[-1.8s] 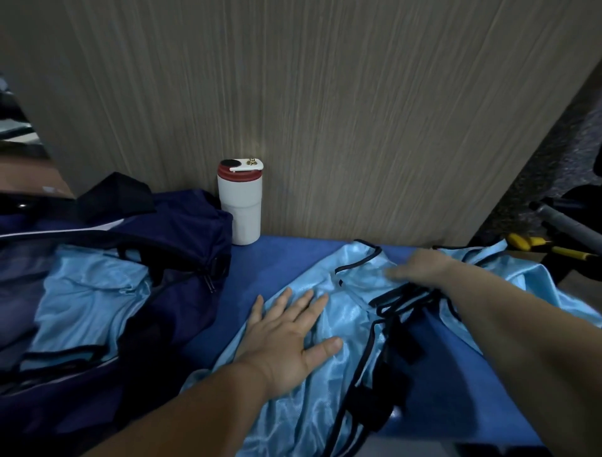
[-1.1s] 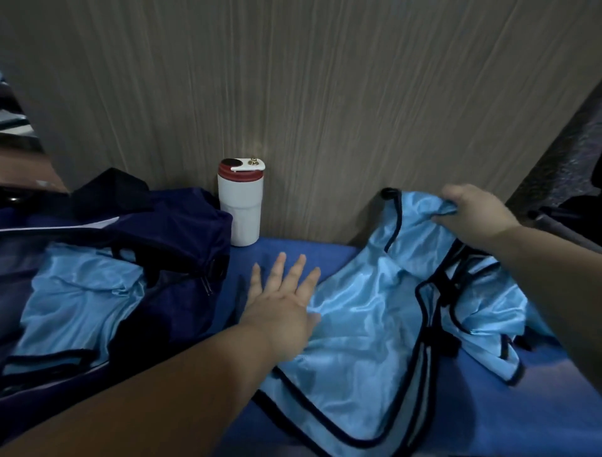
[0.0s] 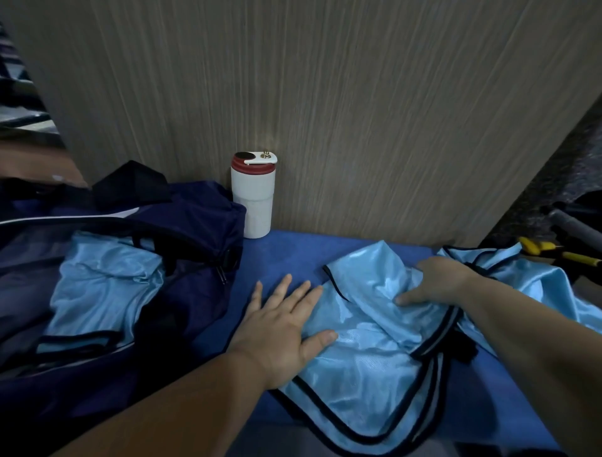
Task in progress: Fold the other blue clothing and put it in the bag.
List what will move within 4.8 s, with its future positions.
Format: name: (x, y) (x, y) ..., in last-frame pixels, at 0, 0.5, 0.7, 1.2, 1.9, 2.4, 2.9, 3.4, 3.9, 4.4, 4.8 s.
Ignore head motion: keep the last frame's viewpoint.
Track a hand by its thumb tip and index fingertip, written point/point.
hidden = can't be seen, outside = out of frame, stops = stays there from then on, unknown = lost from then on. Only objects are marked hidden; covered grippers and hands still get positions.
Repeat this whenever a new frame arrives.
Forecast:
light blue sports bib with black trim: (372, 344) (360, 323) (333, 341) (343, 348) (354, 356) (357, 346) (345, 339) (338, 337) (344, 345) (353, 342) (354, 344)
left hand: (334, 330)/(321, 279) (309, 303)/(289, 254) (291, 284)/(278, 247) (336, 318)/(340, 286) (343, 345)/(325, 290) (329, 327)/(319, 285) (296, 307)/(281, 306) (292, 356)/(268, 344) (263, 337)/(269, 325) (307, 291)/(319, 275) (328, 294)/(311, 263)
right hand: (389, 301)/(411, 274) (397, 273)/(392, 253) (359, 388)/(351, 352) (343, 325)/(361, 292) (379, 339)/(407, 329) (385, 320)/(408, 295) (388, 311)/(412, 330) (369, 382)/(391, 374) (410, 389)/(435, 416) (390, 280)/(396, 278) (376, 292)/(391, 302)

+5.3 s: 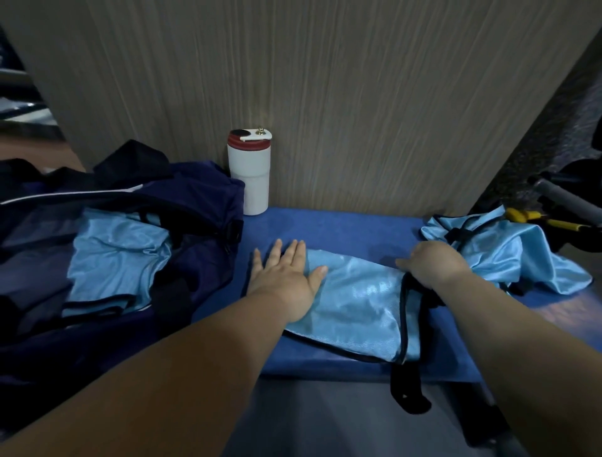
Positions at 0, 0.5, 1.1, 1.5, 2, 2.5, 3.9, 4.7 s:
light blue sports bib with black trim: (356, 306) (360, 308) (354, 306) (328, 296) (328, 300) (314, 292) (81, 251) (80, 253)
left hand: (322, 262)/(301, 237) (337, 266)/(339, 238) (341, 277)/(342, 257) (313, 224)/(314, 232) (340, 266)/(316, 225) (327, 296)/(299, 257) (56, 212)/(57, 186) (76, 214)/(92, 190)
right hand: (401, 261)/(415, 264) (373, 276)/(388, 260) (383, 284)/(395, 277) (332, 247)/(338, 251) (324, 244)/(309, 231) (317, 251)/(331, 234) (120, 248)/(111, 196) (59, 301)/(91, 235)

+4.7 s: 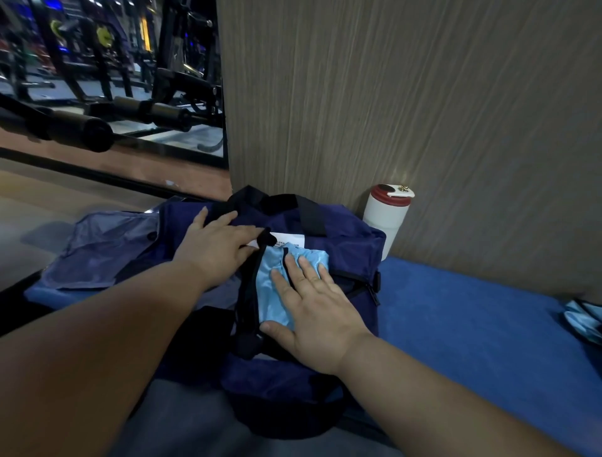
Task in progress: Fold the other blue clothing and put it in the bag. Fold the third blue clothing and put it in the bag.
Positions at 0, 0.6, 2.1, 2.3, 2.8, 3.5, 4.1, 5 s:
light blue sports bib with black trim: (280, 283) (280, 284) (342, 305) stops
light blue sports bib with black trim: (586, 320) (586, 320) outside outside outside (579, 372) outside outside
left hand: (256, 242)/(266, 222) (256, 221)/(259, 224) (465, 331)/(410, 268) (523, 369)/(463, 308) (507, 365)/(453, 318) (470, 305)/(486, 292) (480, 366)/(455, 317) (481, 235)/(478, 190)
right hand: (264, 322)/(273, 264) (260, 319)/(272, 269) outside (584, 373)/(582, 341) (574, 386)/(573, 350) outside outside outside

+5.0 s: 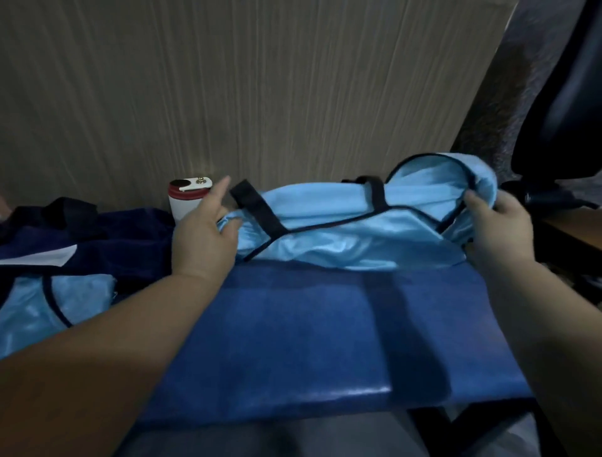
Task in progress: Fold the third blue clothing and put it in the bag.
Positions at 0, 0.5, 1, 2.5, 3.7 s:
light blue sports bib with black trim: (357, 226) (336, 301) (349, 316) (359, 336) (324, 402)
left hand: (237, 216)/(223, 174) (262, 301)/(246, 266) (227, 369)/(240, 354) (242, 244)/(233, 249) (313, 307)/(291, 317)
right hand: (466, 192)/(462, 193) (427, 324)/(437, 308) (492, 373)/(490, 372) (542, 383)/(564, 408) (390, 351)/(370, 335)

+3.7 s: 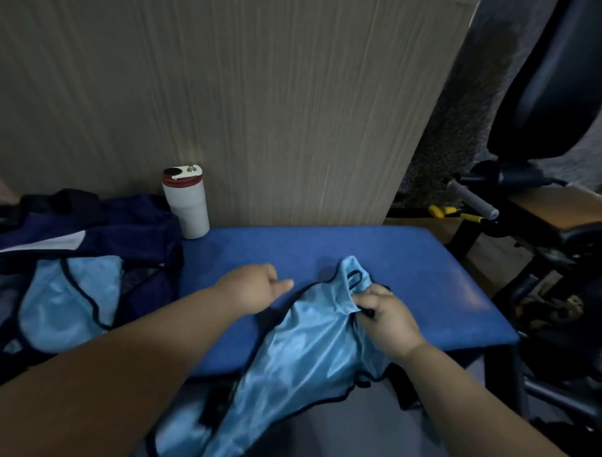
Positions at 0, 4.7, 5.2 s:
light blue sports bib with black trim: (301, 353) (287, 166) hidden
left hand: (292, 280)/(274, 288) outside unknown

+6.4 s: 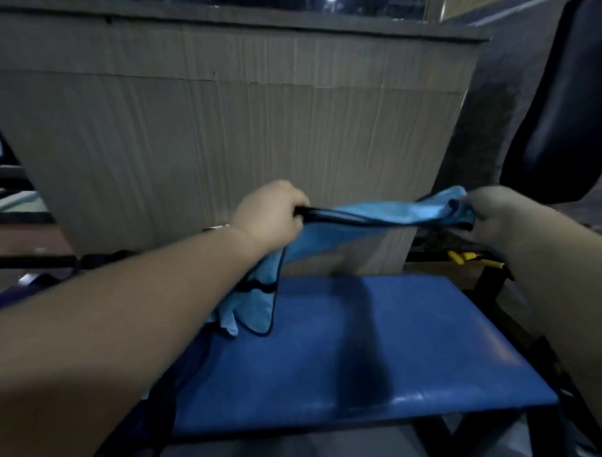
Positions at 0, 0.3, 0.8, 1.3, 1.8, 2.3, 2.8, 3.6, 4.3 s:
light blue sports bib with black trim: hidden (354, 322) (361, 328) (368, 330) (368, 328) (371, 328) (377, 328) stops

